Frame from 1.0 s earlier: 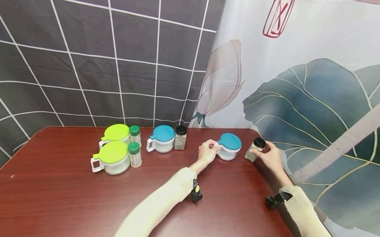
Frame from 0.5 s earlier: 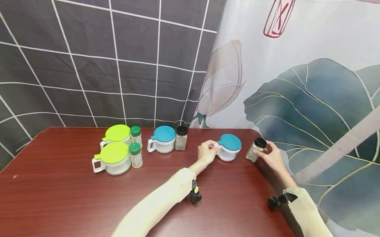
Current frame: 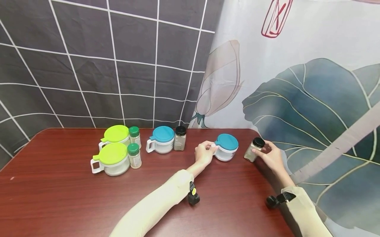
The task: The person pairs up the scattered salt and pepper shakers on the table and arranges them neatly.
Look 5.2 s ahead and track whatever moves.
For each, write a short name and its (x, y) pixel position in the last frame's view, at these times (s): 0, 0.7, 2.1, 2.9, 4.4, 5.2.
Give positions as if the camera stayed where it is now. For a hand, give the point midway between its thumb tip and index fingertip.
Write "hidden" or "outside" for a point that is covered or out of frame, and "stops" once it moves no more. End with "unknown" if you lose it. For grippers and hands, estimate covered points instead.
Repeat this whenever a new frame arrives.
white seasoning pot with blue lid: (226, 147) (221, 147) (215, 151) (206, 154) (187, 157) (177, 157)
glass shaker with black cap: (254, 149) (249, 150) (240, 152) (232, 153) (218, 156) (207, 156)
left hand: (219, 146) (213, 146) (206, 151) (196, 154) (177, 159) (167, 160)
right hand: (261, 146) (256, 146) (244, 150) (236, 150) (221, 153) (210, 153)

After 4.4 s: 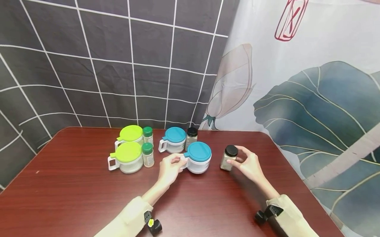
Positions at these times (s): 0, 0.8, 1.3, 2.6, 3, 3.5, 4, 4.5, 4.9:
white seasoning pot with blue lid: (199, 157) (189, 158) (184, 159) (178, 160) stops
glass shaker with black cap: (229, 157) (218, 157) (213, 156) (203, 156) (202, 156) (200, 156) (197, 155) stops
left hand: (189, 159) (179, 160) (173, 161) (168, 163) (166, 162) stops
right hand: (232, 155) (222, 154) (216, 153) (206, 153) (204, 153) (202, 154) (199, 153) stops

